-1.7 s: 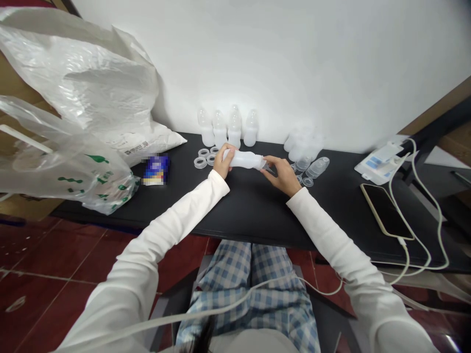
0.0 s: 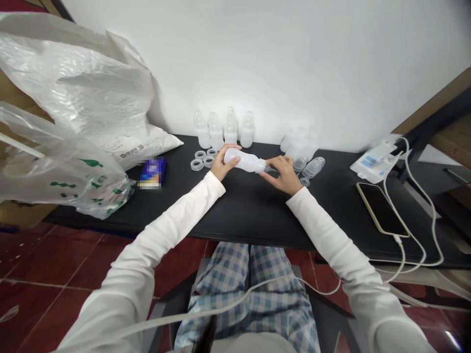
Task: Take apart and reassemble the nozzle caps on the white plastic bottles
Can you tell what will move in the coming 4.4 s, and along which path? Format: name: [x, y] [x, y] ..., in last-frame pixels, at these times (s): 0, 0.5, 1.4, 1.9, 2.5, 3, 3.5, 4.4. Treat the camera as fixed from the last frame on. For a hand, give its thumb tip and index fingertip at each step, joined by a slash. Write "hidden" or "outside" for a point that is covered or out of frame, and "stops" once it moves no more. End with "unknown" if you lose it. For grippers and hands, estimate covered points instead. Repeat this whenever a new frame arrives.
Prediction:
white plastic bottle: [244, 161] [255, 165] [235, 156] [245, 165] [253, 168] [253, 160] [242, 143] [241, 146]
screw collar with nozzle: [262, 167] [273, 164] [254, 154] [261, 167] [271, 169] [265, 153] [245, 132] [242, 135]
clear dome cap: hidden hidden [318, 148] [271, 169] [277, 169] [270, 150] [245, 125] [243, 127]
translucent screw ring: [208, 161] [208, 161] [208, 161] [208, 161] [208, 161] [208, 161] [208, 161] [219, 160]
clear silicone nozzle: hidden [282, 179] [282, 179] hidden hidden hidden hidden [267, 169]
left hand: [241, 158]/[239, 150] [248, 177]/[246, 166] [228, 148]/[226, 150] [242, 153]/[238, 160] [255, 171]/[248, 159] [253, 168]/[247, 159] [248, 152]/[238, 151] [235, 165]/[234, 158]
right hand: [258, 172]/[261, 166] [269, 165]/[268, 165] [309, 142]/[310, 142] [264, 168]/[267, 163] [282, 156]/[275, 161] [277, 158]/[274, 155] [275, 173]/[280, 176] [272, 171]/[266, 169]

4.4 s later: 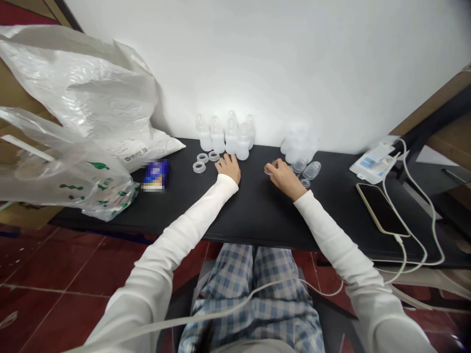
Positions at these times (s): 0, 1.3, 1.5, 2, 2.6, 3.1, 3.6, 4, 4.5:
translucent screw ring: [222, 162] [264, 167] stops
left hand: [236, 167]/[235, 160] [266, 169]/[258, 166] [263, 168]/[257, 165] [260, 172]/[257, 169] [263, 168]/[258, 169] [261, 170]/[260, 169] [264, 171]/[260, 170] [263, 174]/[258, 168] [259, 174]/[256, 168]
right hand: [273, 173]/[267, 171] [265, 166]/[268, 169] [264, 167]/[267, 165] [261, 169]/[259, 169] stops

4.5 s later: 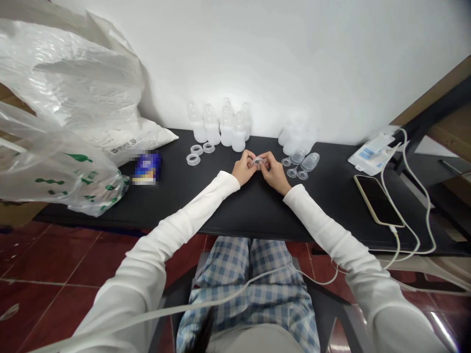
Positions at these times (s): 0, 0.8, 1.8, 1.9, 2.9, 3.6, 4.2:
translucent screw ring: [258, 162] [259, 164] [259, 162] [259, 162] [257, 158] [286, 145] [306, 144]
clear silicone nozzle: [258, 162] [259, 163] [259, 162] [259, 162] [257, 150] [291, 150] [311, 147]
left hand: [256, 166]/[253, 160] [259, 162]/[255, 163] [256, 166]/[253, 160] [256, 165]/[253, 160] [256, 159]/[252, 155] [271, 156]/[268, 148] [292, 145]/[286, 138]
right hand: [257, 161]/[258, 161] [258, 160]/[258, 161] [257, 163]/[259, 160] [257, 163]/[260, 160] [262, 159]/[264, 150] [281, 149]/[292, 143] [301, 143]/[310, 132]

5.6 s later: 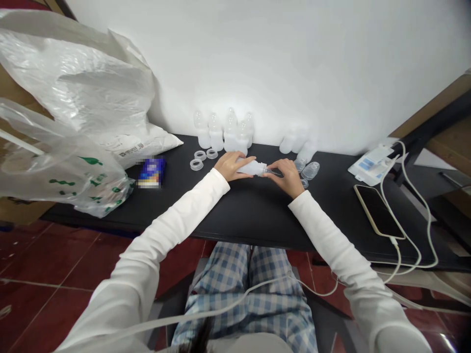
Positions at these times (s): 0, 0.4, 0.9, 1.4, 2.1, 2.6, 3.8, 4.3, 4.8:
translucent screw ring: [263, 170] [265, 166] [264, 168] [264, 171] [256, 159] [257, 159] [259, 167] [262, 170] [263, 162]
clear silicone nozzle: [269, 171] [271, 167] [269, 169] [270, 172] [264, 161] [264, 160] [266, 168] [269, 170] [269, 163]
white plastic bottle: [249, 168] [251, 165] [250, 167] [252, 167] [245, 158] [245, 158] [245, 167] [249, 171] [250, 161]
clear dome cap: hidden hidden hidden [297, 166] [299, 163] [300, 161] [270, 168] [271, 170] [270, 163]
left hand: [252, 177]/[254, 158] [252, 172]/[254, 155] [253, 174]/[255, 157] [250, 170]/[258, 158] [243, 162]/[249, 148] [245, 162]/[248, 149] [253, 177]/[253, 162] [256, 182]/[255, 163] [255, 167]/[254, 153]
right hand: [264, 172]/[268, 172] [265, 170]/[266, 162] [266, 170]/[265, 166] [262, 173]/[265, 171] [279, 162]/[284, 156] [300, 153]/[302, 151] [264, 174]/[270, 166] [266, 174]/[265, 165] [271, 158]/[264, 164]

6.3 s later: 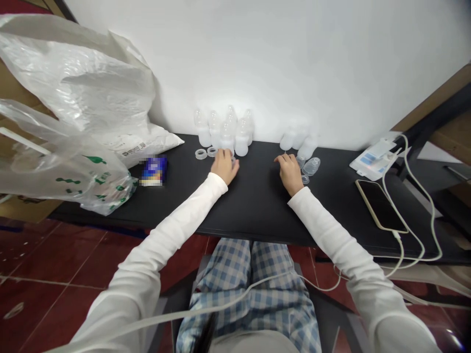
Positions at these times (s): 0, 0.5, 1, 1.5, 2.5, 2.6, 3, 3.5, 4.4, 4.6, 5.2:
translucent screw ring: [233, 161] [256, 159] [262, 163] [264, 166] [260, 165] stops
clear silicone nozzle: hidden [268, 161] [266, 162] [264, 163] [261, 164] stops
left hand: [237, 162]/[233, 158] [251, 147]/[250, 158] [266, 160]/[260, 161] [268, 164]/[261, 163] [264, 166]/[258, 165] [264, 166]/[258, 164] [264, 167]/[258, 166] [265, 167]/[258, 167] [262, 170]/[256, 165] stops
right hand: [284, 164]/[273, 163] [271, 159]/[273, 156] [267, 162]/[269, 160] [264, 163]/[262, 164] [261, 164]/[260, 162] [261, 164]/[260, 161] [261, 164]/[261, 164] stops

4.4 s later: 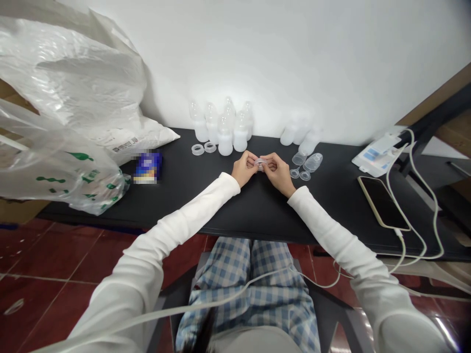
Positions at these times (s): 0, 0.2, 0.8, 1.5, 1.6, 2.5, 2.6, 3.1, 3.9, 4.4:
translucent screw ring: [261, 164] [261, 164] [259, 163] [262, 163] [259, 159] [298, 147] [296, 146] [275, 152] [261, 161] [262, 160]
clear silicone nozzle: [261, 162] [261, 162] [259, 162] [262, 160] [261, 152] [306, 150] [304, 149] [283, 150] [268, 162] [268, 162]
white plastic bottle: [288, 135] [288, 135] [288, 135] [288, 135] [288, 135] [290, 134] [287, 133] [256, 159] [244, 157] [246, 158]
left hand: [261, 166]/[256, 161] [261, 165]/[257, 161] [260, 166]/[256, 162] [263, 161]/[257, 160] [260, 157]/[255, 154] [296, 140]/[288, 133] [293, 141]/[285, 135] [255, 169]/[252, 154] [239, 143]/[235, 153] [239, 142]/[238, 155]
right hand: [259, 162]/[260, 160] [259, 162]/[261, 159] [258, 162]/[261, 161] [260, 161]/[264, 161] [263, 161]/[267, 152] [303, 144]/[304, 145] [302, 144]/[304, 145] [280, 150]/[280, 149] [265, 164]/[262, 165] [266, 165]/[264, 163]

